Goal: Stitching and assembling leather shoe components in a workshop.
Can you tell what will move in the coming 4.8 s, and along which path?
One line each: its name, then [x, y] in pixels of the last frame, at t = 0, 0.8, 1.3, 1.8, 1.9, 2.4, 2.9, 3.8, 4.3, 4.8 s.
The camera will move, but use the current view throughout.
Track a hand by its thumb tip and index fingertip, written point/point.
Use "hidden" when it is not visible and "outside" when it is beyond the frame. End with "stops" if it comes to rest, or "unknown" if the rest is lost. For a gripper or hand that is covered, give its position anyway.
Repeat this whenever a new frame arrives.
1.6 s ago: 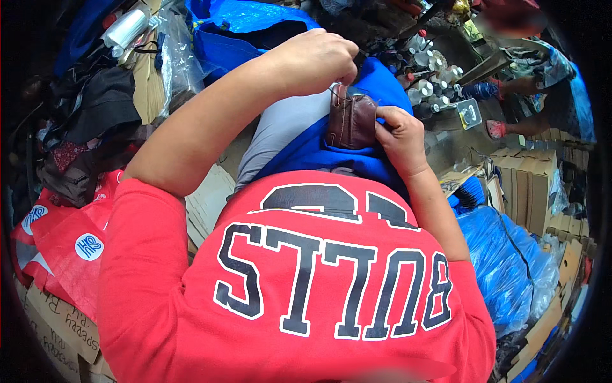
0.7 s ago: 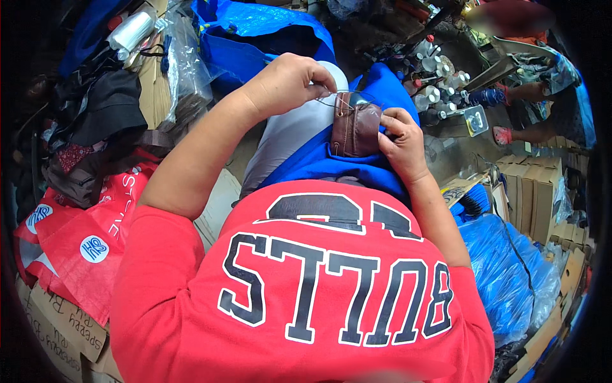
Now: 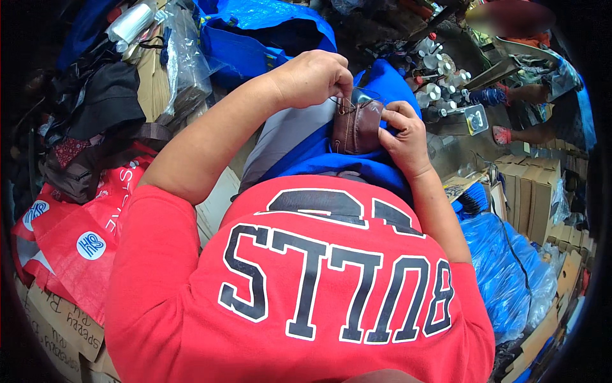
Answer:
black thread: [338, 99] [344, 106] [339, 96] [330, 90] [327, 89] [323, 82] [325, 84] [334, 95] [345, 105] [311, 88]
left hand: [338, 91]/[345, 93] [340, 103]/[347, 101] [331, 91]/[339, 90] [325, 86]/[334, 83] [321, 86]/[330, 83] [316, 76]/[323, 74] [318, 83]/[326, 82] [331, 92]/[341, 92] [338, 106]/[344, 102] [283, 75]/[286, 50]
right hand: [378, 129]/[379, 115] [376, 129]/[377, 116] [362, 119]/[368, 114] [368, 124]/[369, 109] stops

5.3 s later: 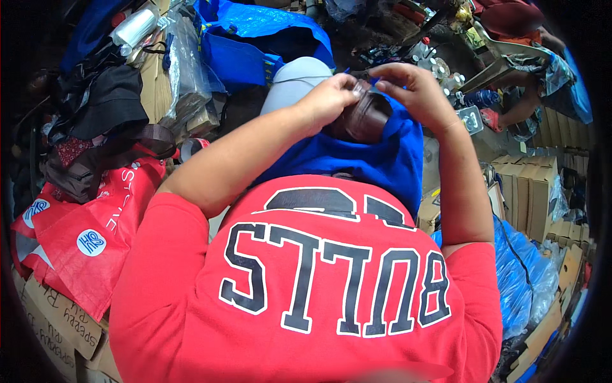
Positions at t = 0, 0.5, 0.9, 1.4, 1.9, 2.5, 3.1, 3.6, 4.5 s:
brown leather shoe: [365, 115] [365, 92] [361, 94] [364, 101] stops
black thread: [301, 79] [322, 105] [338, 126] [355, 151] [364, 151] [363, 142] [363, 133] stops
metal sewing needle: hidden [416, 95] [383, 109] [373, 113] [381, 125] [378, 120] [374, 114] [373, 115] [364, 116]
left hand: [363, 96]/[365, 91] [401, 66]/[400, 64] [356, 111]/[343, 97] [361, 106]/[355, 102] [363, 100]/[361, 98] [370, 105]/[375, 105] [367, 102]/[373, 100] [363, 102]/[357, 97] [346, 100]/[350, 96]
right hand: [380, 85]/[373, 70] [417, 103]/[415, 93] [393, 116]/[394, 114] [383, 122]/[380, 113] [396, 139]/[393, 133] [486, 138]/[484, 121] [387, 128]/[383, 116] [389, 123]/[384, 115] [372, 117]/[376, 117]

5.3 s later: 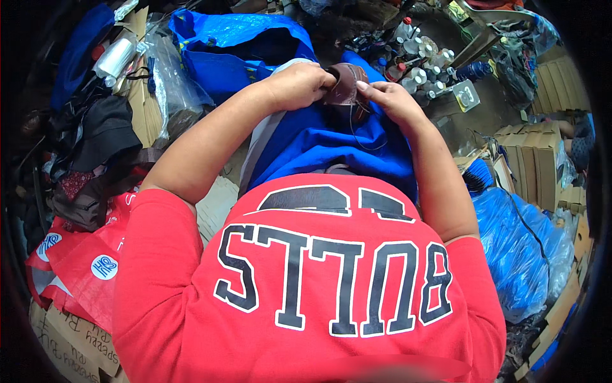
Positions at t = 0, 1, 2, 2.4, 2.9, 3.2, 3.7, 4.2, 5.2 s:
brown leather shoe: [347, 91] [348, 93] [357, 98] [333, 91] [343, 91] [339, 90] [339, 91] [344, 93] [353, 99]
black thread: [353, 126] [359, 139] [381, 141] [369, 116] [291, 90] [270, 64] [281, 93] [325, 98] [407, 117]
left hand: [320, 94]/[320, 90] [321, 98]/[322, 94] [333, 94]/[336, 94] [300, 97]/[304, 96] [251, 90]/[258, 87] [219, 57]/[229, 59] [246, 87]/[243, 77] [246, 75]/[237, 68] [350, 100]/[354, 91]
right hand: [361, 82]/[360, 91] [355, 88]/[355, 97] [386, 114]/[395, 127] [390, 92]/[383, 98] [351, 83]/[352, 91] [350, 85]/[352, 92] [358, 108]/[362, 102] [370, 114]/[381, 113] [449, 95]/[447, 80]

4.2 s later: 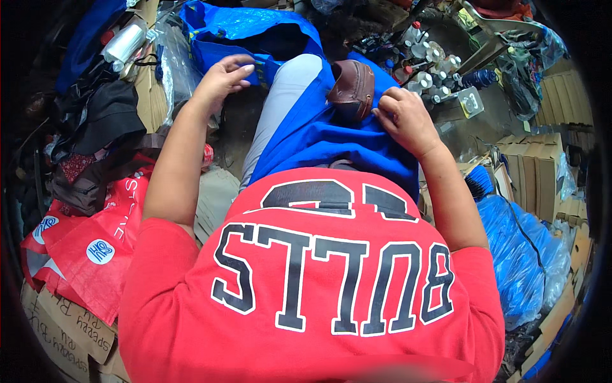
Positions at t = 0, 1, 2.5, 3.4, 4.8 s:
black thread: [332, 94] [412, 118] [367, 118] [324, 78] [391, 62]
left hand: [254, 67]/[246, 60] [357, 97]/[361, 89] [336, 99]/[344, 90] [290, 72]/[293, 69] [410, 10]/[402, 23]
right hand: [376, 113]/[386, 112] [454, 98]/[453, 84] [378, 116]/[377, 110] [358, 111]/[364, 83] [395, 72]/[386, 73]

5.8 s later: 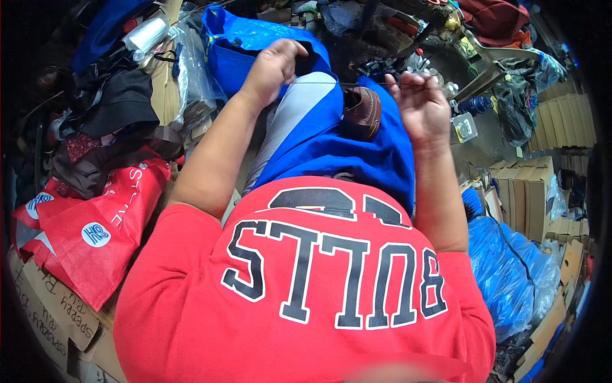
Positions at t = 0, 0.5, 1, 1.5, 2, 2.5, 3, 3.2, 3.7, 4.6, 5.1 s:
black thread: [330, 83] [342, 105] [353, 112] [389, 95] [371, 59] [339, 94] [387, 102] [393, 64] [336, 38] [327, 100] [306, 98]
metal sewing needle: hidden hidden hidden [425, 22] [386, 19] [463, 106] hidden hidden hidden hidden hidden
left hand: [294, 50]/[300, 58] [315, 93]/[302, 89] [301, 49]/[300, 45] [414, 22]/[413, 44] [370, 13]/[389, 20] [258, 39]/[262, 50] [340, 56]/[343, 49] [372, 30]/[377, 35] [344, 49]/[349, 41] [316, 98]/[318, 69] [363, 6]/outside
right hand: [436, 76]/[429, 80] [416, 129]/[416, 138] [453, 133]/[442, 128] [426, 45]/[416, 55] [399, 32]/[397, 20] [460, 111]/[454, 125] [482, 88]/[464, 80] [436, 23]/[416, 18] outside outside outside

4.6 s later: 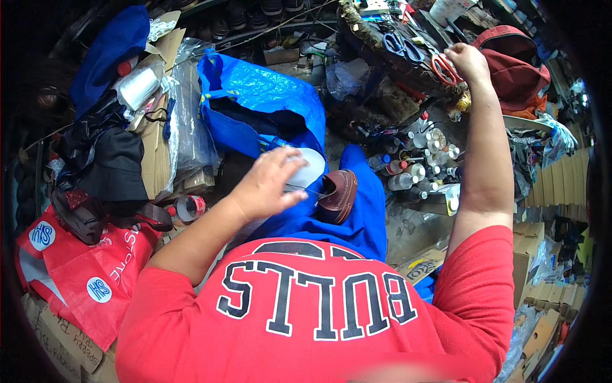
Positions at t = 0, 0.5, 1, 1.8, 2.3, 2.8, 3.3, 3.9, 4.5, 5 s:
black thread: [311, 191] [290, 188] [290, 188] [290, 188] [290, 188] [322, 191] [319, 196] [317, 207] [310, 165] [317, 140]
blue-handled scissors: [400, 40] [396, 40] [405, 48] [435, 187] [416, 220] [363, 244] [350, 227] [342, 231] [396, 191] [412, 111]
left hand: [298, 194]/[303, 163] [364, 94]/[372, 73] [385, 39]/[384, 32] [372, 28]/[375, 23] [380, 46]/[391, 44] [315, 193]/[315, 187] [318, 202]/[314, 196] [317, 210]/[312, 207] [297, 179]/[298, 174] [308, 151]/[310, 147]
right hand: [443, 52]/[448, 51] [388, 44]/[410, 46] [416, 62]/[428, 68] [432, 210]/[426, 198] [430, 247]/[402, 231] [399, 260]/[367, 264] [385, 229]/[351, 247] [361, 242]/[348, 252] [393, 208]/[388, 204] [405, 110]/[415, 112]

